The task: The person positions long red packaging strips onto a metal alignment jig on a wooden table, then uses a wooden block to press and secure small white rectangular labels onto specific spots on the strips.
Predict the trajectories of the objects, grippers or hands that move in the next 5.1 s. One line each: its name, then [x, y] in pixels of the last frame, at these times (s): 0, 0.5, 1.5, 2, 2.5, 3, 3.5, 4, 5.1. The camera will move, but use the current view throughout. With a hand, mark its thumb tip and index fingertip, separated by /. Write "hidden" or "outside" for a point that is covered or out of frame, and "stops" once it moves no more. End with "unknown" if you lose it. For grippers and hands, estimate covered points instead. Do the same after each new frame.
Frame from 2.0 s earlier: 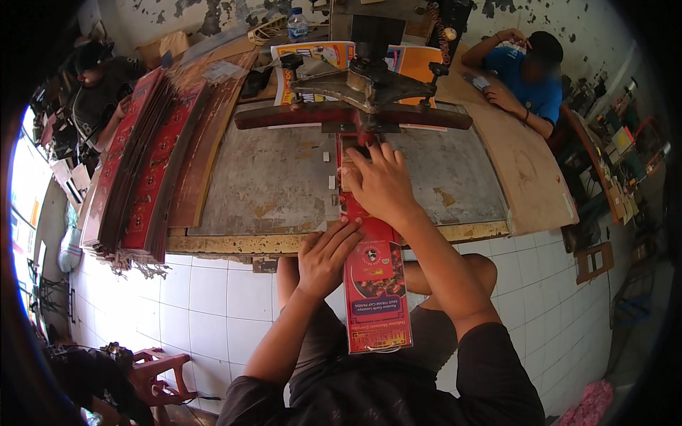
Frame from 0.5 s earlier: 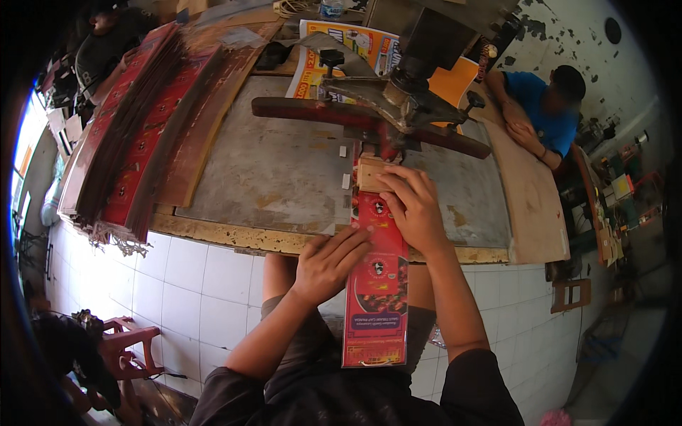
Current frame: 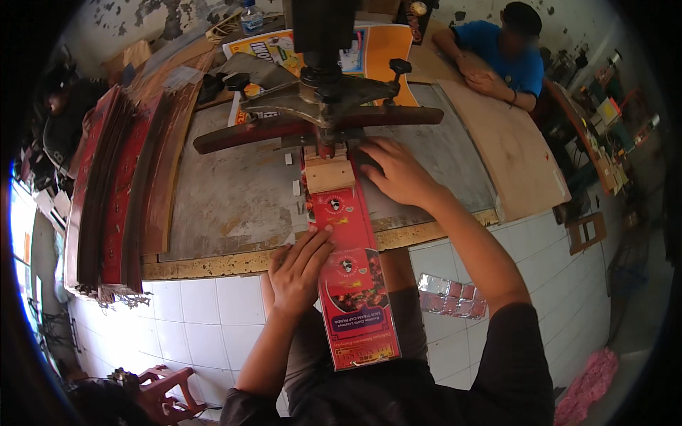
wooden block: [329, 173] [329, 173] [329, 173] [329, 173] [329, 173] [329, 173] [329, 173] [329, 173] [494, 114]
left hand: [320, 259]/[328, 243] [270, 235]/[291, 205] [288, 191]/[301, 160] [281, 191]/[295, 162] [280, 191]/[294, 163] [281, 192]/[294, 162] [282, 192]/[296, 161] [288, 199]/[298, 172] [239, 262]/[205, 265]
right hand: [366, 168]/[363, 147] [363, 175]/[353, 148] [367, 172]/[360, 149] [362, 174]/[354, 150] [361, 173]/[354, 148] [361, 173]/[353, 149] [363, 173]/[352, 147] [364, 176]/[358, 156] [493, 129]/[501, 118]

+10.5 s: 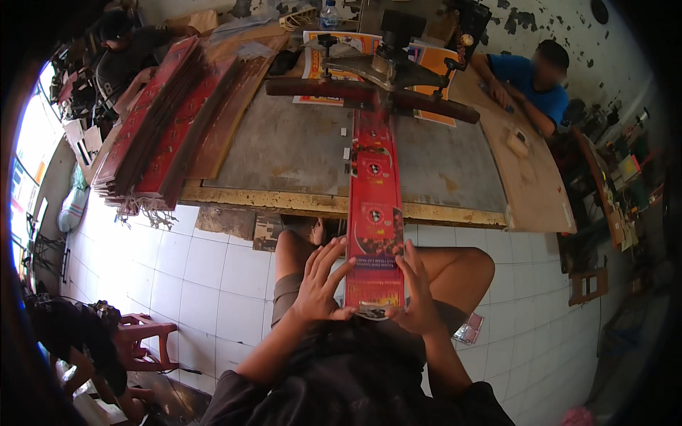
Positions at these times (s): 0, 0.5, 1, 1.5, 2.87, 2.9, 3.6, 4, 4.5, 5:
bundle of long red packaging strips: [375, 208] [374, 173] [370, 174] [373, 176] [359, 174] stops
left hand: [361, 310]/[352, 258] [364, 264]/[352, 216] [367, 260]/[349, 214] [369, 261]/[349, 216] [359, 259]/[340, 214] stops
right hand: [382, 315]/[397, 256] [379, 268]/[395, 215] [376, 262]/[393, 210] [379, 262]/[396, 210] unknown

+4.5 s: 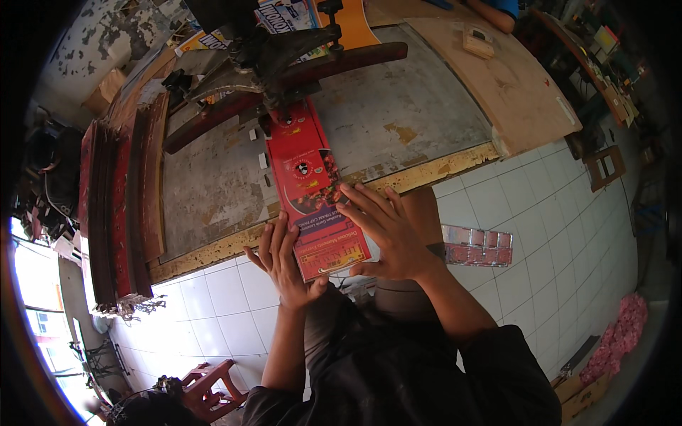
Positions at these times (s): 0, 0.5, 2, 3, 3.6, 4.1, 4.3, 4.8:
wooden block: [477, 42] [477, 42] [477, 42] [477, 42] [477, 42] [476, 41] [474, 40] [467, 62]
left hand: [330, 275]/[292, 227] [331, 275]/[293, 228] [346, 265]/[306, 221] [348, 266]/[306, 221] [313, 242]/[306, 213] [309, 227]/[310, 210] [306, 228]/[306, 210] [306, 225]/[309, 203]

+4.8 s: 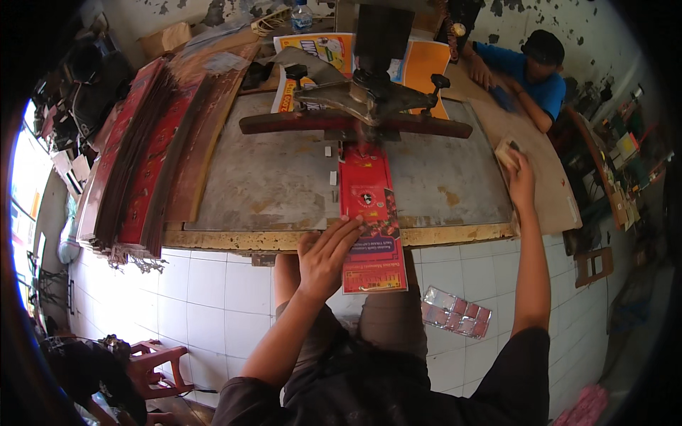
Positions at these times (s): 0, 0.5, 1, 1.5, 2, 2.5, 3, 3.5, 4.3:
wooden block: [508, 153] [382, 220] [361, 170] stops
bundle of long red packaging strips: [367, 193] [361, 189] [360, 209] [352, 197] [358, 194] [390, 179] [389, 160] [364, 161] [357, 167]
left hand: [348, 246]/[359, 229] [347, 246]/[356, 227] [354, 247]/[360, 226] [353, 249]/[361, 229] [343, 262]/[361, 232] [329, 187]/[333, 152] [333, 199]/[327, 166] [340, 198]/[331, 167] [344, 199]/[333, 167]
right hand: [509, 164]/[510, 151] [403, 250]/[392, 227] [373, 190]/[365, 172] [372, 187]/[369, 168] [391, 172]/[390, 159] [390, 176]/[389, 149] [390, 184]/[388, 157] [397, 186]/[393, 156] [397, 186]/[395, 156]

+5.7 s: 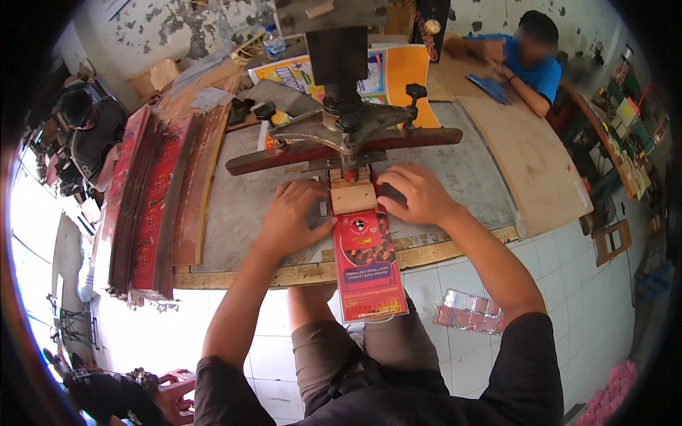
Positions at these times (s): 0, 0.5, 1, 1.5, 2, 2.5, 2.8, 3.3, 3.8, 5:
wooden block: [353, 194] [365, 234] [515, 152] [520, 134] stops
left hand: [330, 221]/[321, 198] [313, 274]/[305, 240] [252, 288]/[224, 275] [253, 279]/[220, 278] stops
right hand: [382, 203]/[381, 181] [377, 261]/[389, 227] [514, 159]/[524, 153] [522, 146]/[529, 136] stops

